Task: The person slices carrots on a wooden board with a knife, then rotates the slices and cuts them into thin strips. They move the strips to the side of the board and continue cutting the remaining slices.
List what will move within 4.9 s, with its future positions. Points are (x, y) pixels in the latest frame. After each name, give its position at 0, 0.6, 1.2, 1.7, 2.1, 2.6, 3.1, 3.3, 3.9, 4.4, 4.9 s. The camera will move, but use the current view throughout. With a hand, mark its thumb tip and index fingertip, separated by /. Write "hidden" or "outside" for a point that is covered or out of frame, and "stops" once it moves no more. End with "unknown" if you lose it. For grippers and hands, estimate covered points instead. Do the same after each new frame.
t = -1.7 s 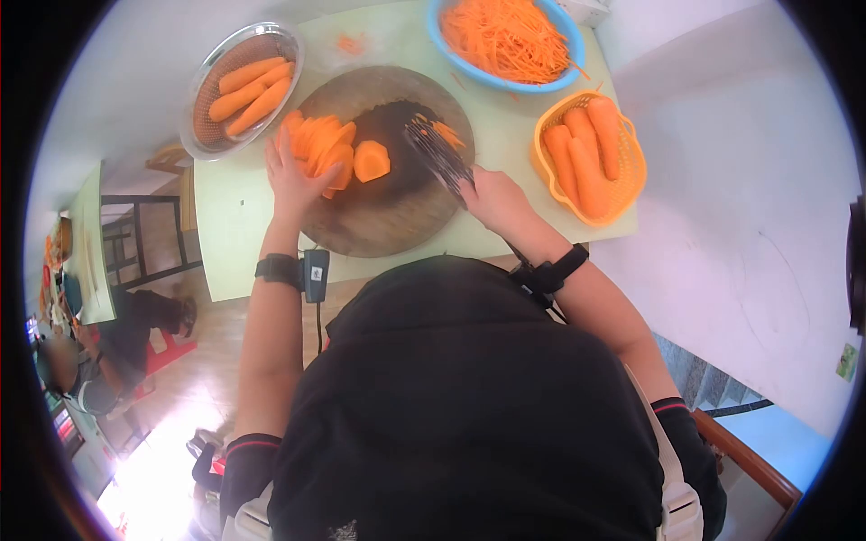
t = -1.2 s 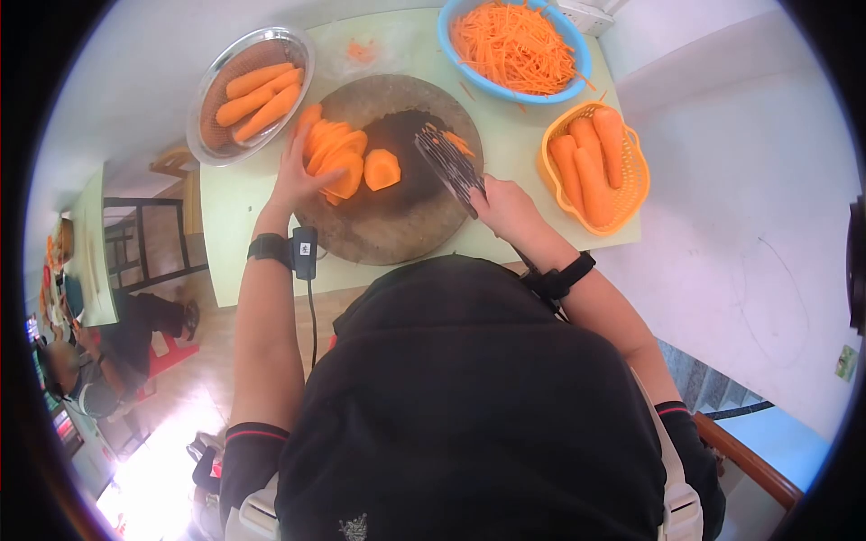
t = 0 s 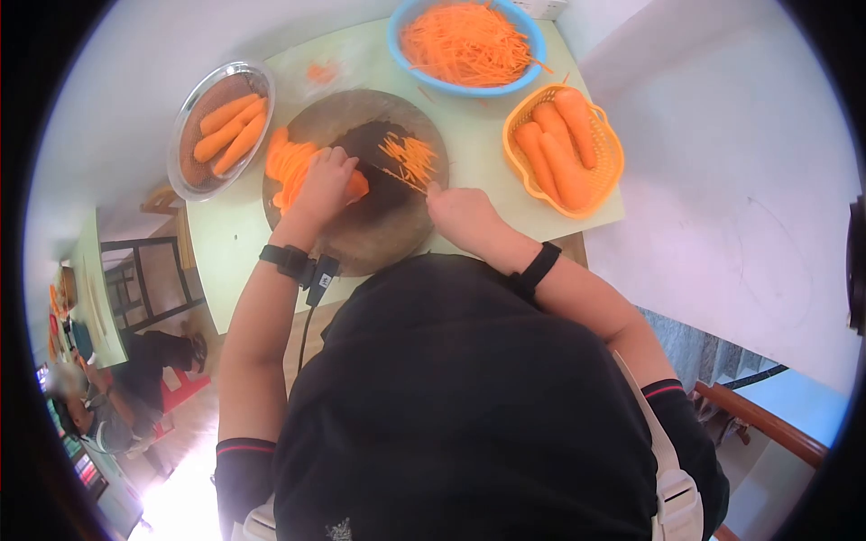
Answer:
kitchen knife: (403, 181) (418, 168) (418, 166) (417, 165) (416, 164) (413, 174) (403, 188) (402, 189) (395, 186) (407, 193) (407, 195)
small stack of carrot slices: (353, 185) (374, 191) (366, 196) (368, 189) (370, 182) (382, 178) hidden hidden hidden hidden hidden
left hand: (346, 195)/(356, 158) (377, 203)/(375, 173) (361, 219)/(363, 185) (368, 212)/(373, 191) (369, 204)/(376, 188) (370, 196)/(378, 180) (380, 198)/(386, 184) (381, 201)/(386, 186) (382, 205)/(385, 189) stops
right hand: (439, 205)/(442, 200) (439, 188)/(449, 186) (441, 189)/(449, 186) (438, 189)/(449, 185) (440, 191)/(448, 184) (425, 197)/(438, 187) (417, 211)/(434, 202) (419, 215)/(437, 203) (411, 211)/(433, 202) (425, 219)/(446, 209) (422, 223)/(445, 212)

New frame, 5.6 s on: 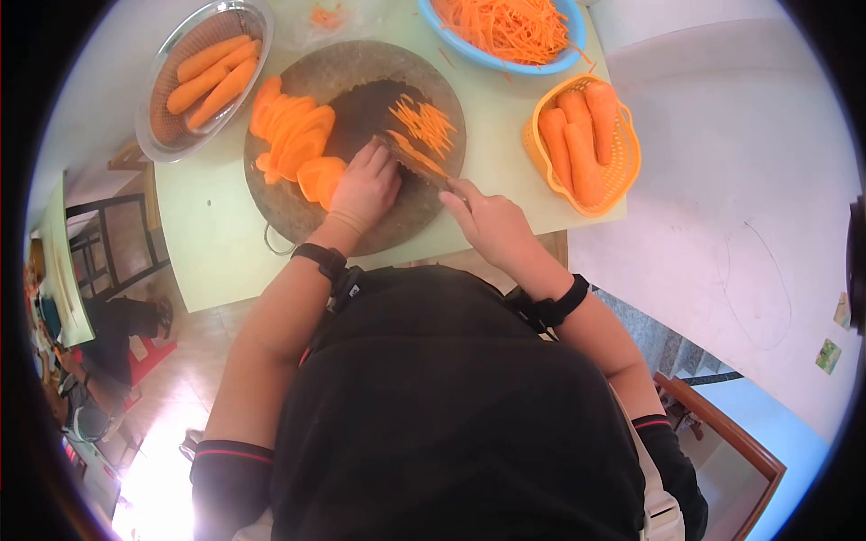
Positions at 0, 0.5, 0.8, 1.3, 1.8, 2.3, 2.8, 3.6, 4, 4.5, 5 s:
kitchen knife: (424, 169) (411, 161) (422, 153) (420, 166) (419, 147) (416, 164) (408, 143) (404, 154) (429, 145) (415, 164) (416, 143)
right hand: (443, 199)/(458, 189) (423, 193)/(448, 184) (436, 174)/(445, 168) (442, 199)/(458, 189) (431, 168)/(441, 170) (436, 194)/(454, 192) (423, 160)/(434, 166) (425, 179)/(437, 179) (448, 159)/(444, 186) (433, 187)/(449, 190) (431, 159)/(432, 167)

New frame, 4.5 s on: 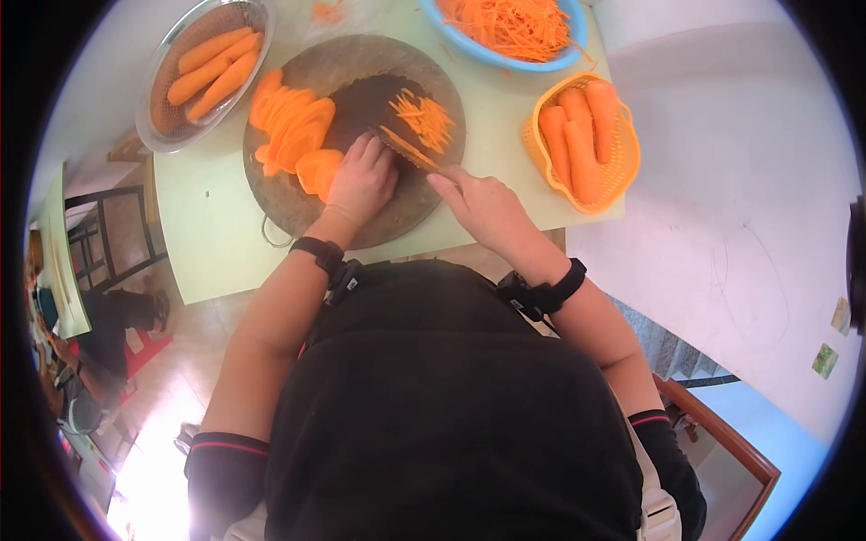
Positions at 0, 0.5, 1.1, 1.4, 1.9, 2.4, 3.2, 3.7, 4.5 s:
kitchen knife: (414, 157) (416, 136) (408, 156) (403, 147) (413, 156) (403, 145) (409, 151) (398, 132) (401, 147)
right hand: (432, 180)/(448, 184) (430, 152)/(431, 161) (429, 180)/(444, 182) (419, 167)/(436, 171) (438, 171)/(443, 180) (421, 163)/(431, 173) (432, 166)/(437, 182) (425, 144)/(429, 169) (426, 163)/(435, 182)

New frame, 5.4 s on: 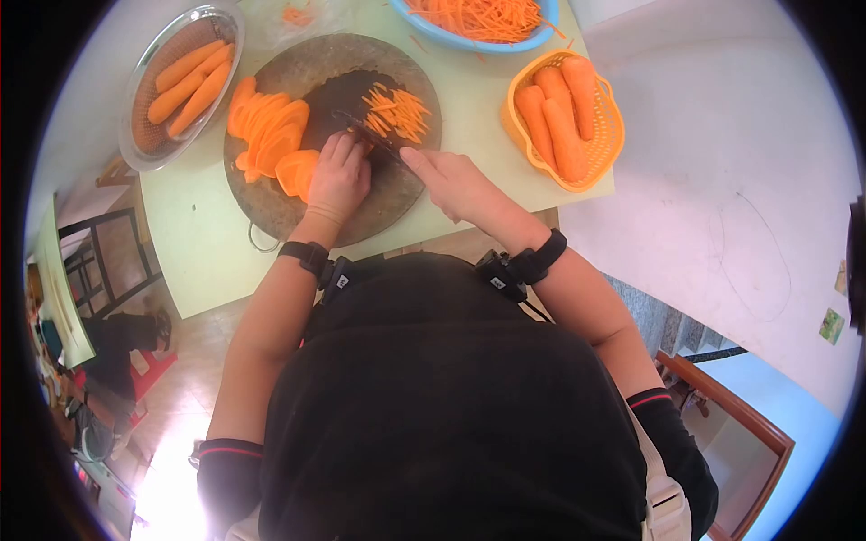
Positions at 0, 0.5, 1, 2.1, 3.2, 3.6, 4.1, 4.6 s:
kitchen knife: (380, 143) (368, 139) (382, 138) (395, 127) (388, 142) (397, 136) stops
right hand: (405, 152)/(412, 175) (390, 153)/(403, 168) (409, 141)/(405, 172) (419, 130)/(418, 167) (408, 169)/(421, 173) (410, 161)/(421, 165) (417, 156)/(422, 163) (413, 154)/(424, 162)

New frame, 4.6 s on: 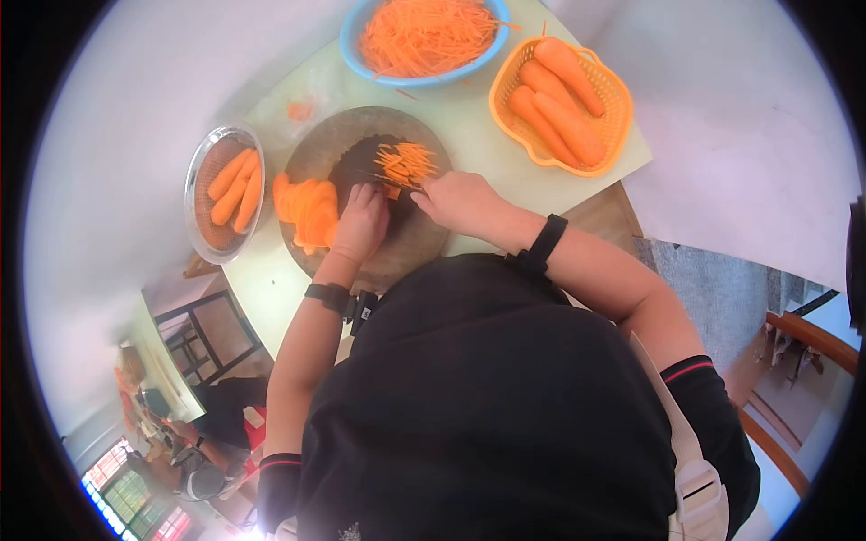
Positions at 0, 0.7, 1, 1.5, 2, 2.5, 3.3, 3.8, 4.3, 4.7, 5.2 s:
right hand: (419, 198)/(436, 200) (421, 212)/(438, 209) (407, 206)/(424, 203) (412, 207)/(429, 204) (405, 208)/(421, 205) (415, 209)/(435, 210) (415, 195)/(433, 198) (414, 216)/(430, 215) (408, 191)/(426, 197) (411, 212)/(429, 212) (412, 192)/(430, 199)

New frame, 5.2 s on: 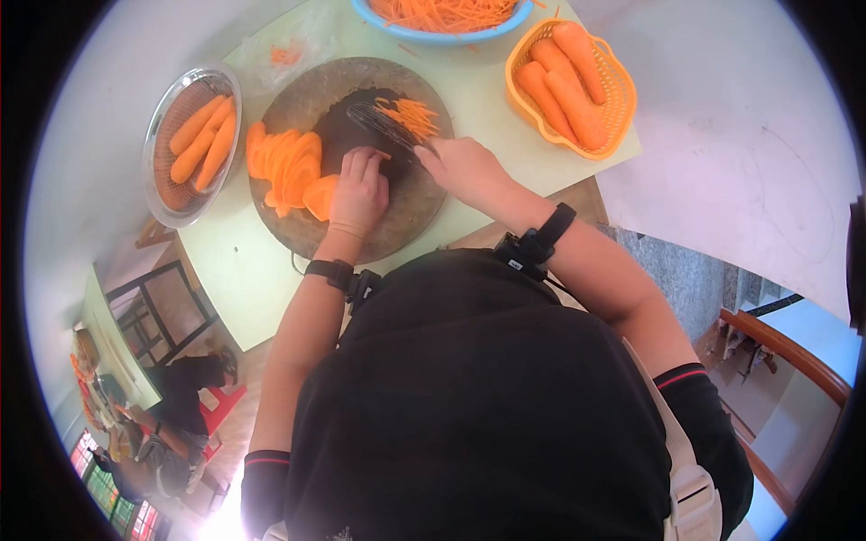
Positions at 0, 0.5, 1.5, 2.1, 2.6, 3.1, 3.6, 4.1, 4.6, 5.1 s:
kitchen knife: (391, 131) (386, 151) (392, 155) (388, 150) (390, 158) (400, 138) (399, 153) (406, 136) stops
small stack of carrot slices: (321, 196) (321, 196) (321, 196) (321, 196) (321, 196) (321, 196) (321, 196) (344, 216) (392, 177) (391, 162)
left hand: (377, 176)/(381, 155) (378, 178)/(379, 155) (376, 176)/(378, 155) (375, 177)/(379, 156) (375, 177)/(378, 157) (372, 172)/(378, 156) (311, 177)/(313, 162) (340, 223)/(341, 187) (381, 167)/(378, 156) (384, 176)/(378, 154)
right hand: (417, 152)/(433, 162) (407, 171)/(424, 172) (412, 174)/(429, 176) (413, 167)/(431, 175) (410, 176)/(428, 180) (426, 153)/(440, 175) (422, 161)/(439, 180) (431, 153)/(445, 165) stops

